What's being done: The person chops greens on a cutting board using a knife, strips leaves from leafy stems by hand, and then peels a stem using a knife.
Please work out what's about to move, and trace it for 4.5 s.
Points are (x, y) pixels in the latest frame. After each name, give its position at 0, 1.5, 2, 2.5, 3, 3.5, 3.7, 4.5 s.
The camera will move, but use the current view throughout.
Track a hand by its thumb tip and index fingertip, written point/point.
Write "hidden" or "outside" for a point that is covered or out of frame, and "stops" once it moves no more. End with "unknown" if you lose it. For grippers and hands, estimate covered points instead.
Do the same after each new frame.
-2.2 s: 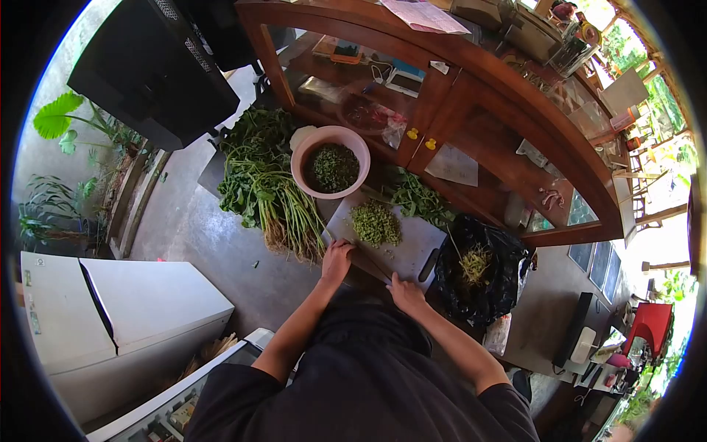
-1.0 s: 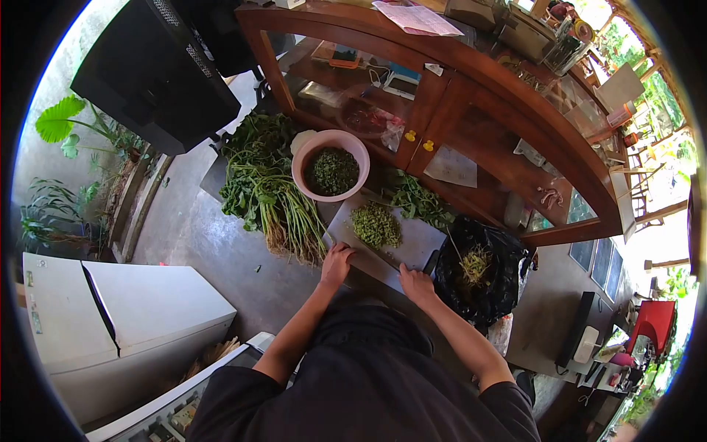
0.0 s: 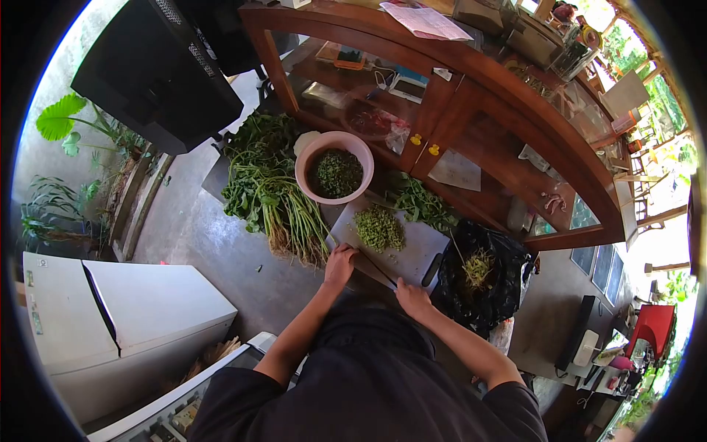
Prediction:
kitchen knife: (378, 271) (388, 265) (381, 272) (371, 267) (380, 272) (386, 259) (382, 263) (374, 270)
right hand: (394, 289)/(400, 276) (401, 283)/(407, 272) (400, 291)/(407, 285) (385, 280)/(390, 269) (396, 289)/(403, 279) (399, 276)/(405, 264) (396, 281)/(402, 270) (391, 285)/(398, 277)

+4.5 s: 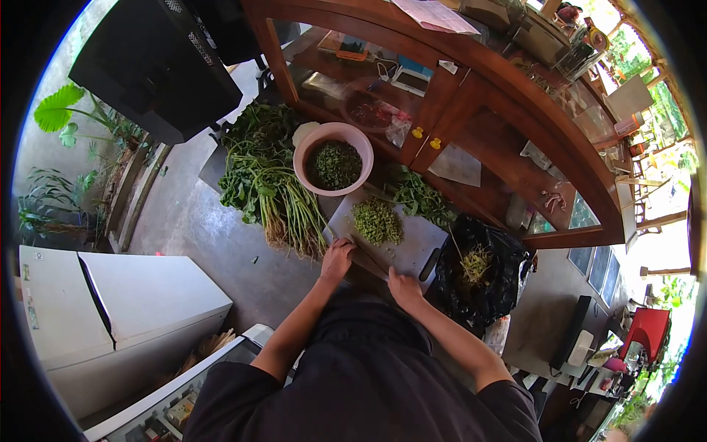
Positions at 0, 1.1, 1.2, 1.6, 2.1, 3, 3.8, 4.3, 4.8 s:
kitchen knife: (371, 263) (387, 255) (386, 257) (377, 267) (371, 261) (381, 265) (377, 266) stops
right hand: (388, 279)/(395, 271) (399, 272)/(406, 261) (397, 275)/(405, 264) (393, 285)/(402, 277) (386, 281)/(395, 273) (397, 280)/(405, 270) (393, 286)/(402, 276) (397, 286)/(403, 280) (390, 284)/(397, 274)

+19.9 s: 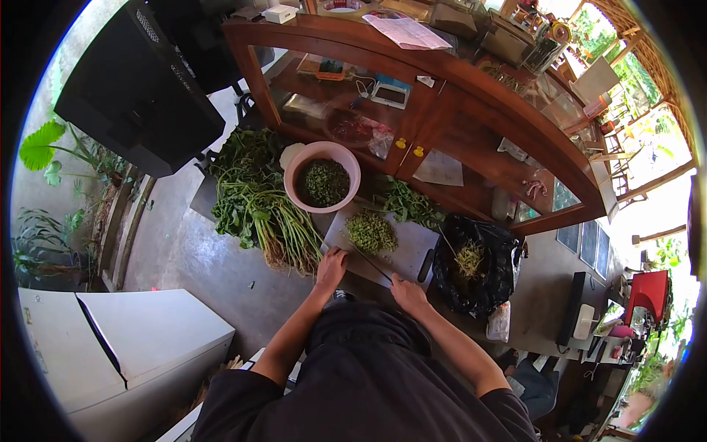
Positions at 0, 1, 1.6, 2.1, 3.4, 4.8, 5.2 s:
right hand: (391, 284)/(397, 277) (379, 282)/(383, 274) (382, 283)/(384, 271) (391, 283)/(397, 276) stops

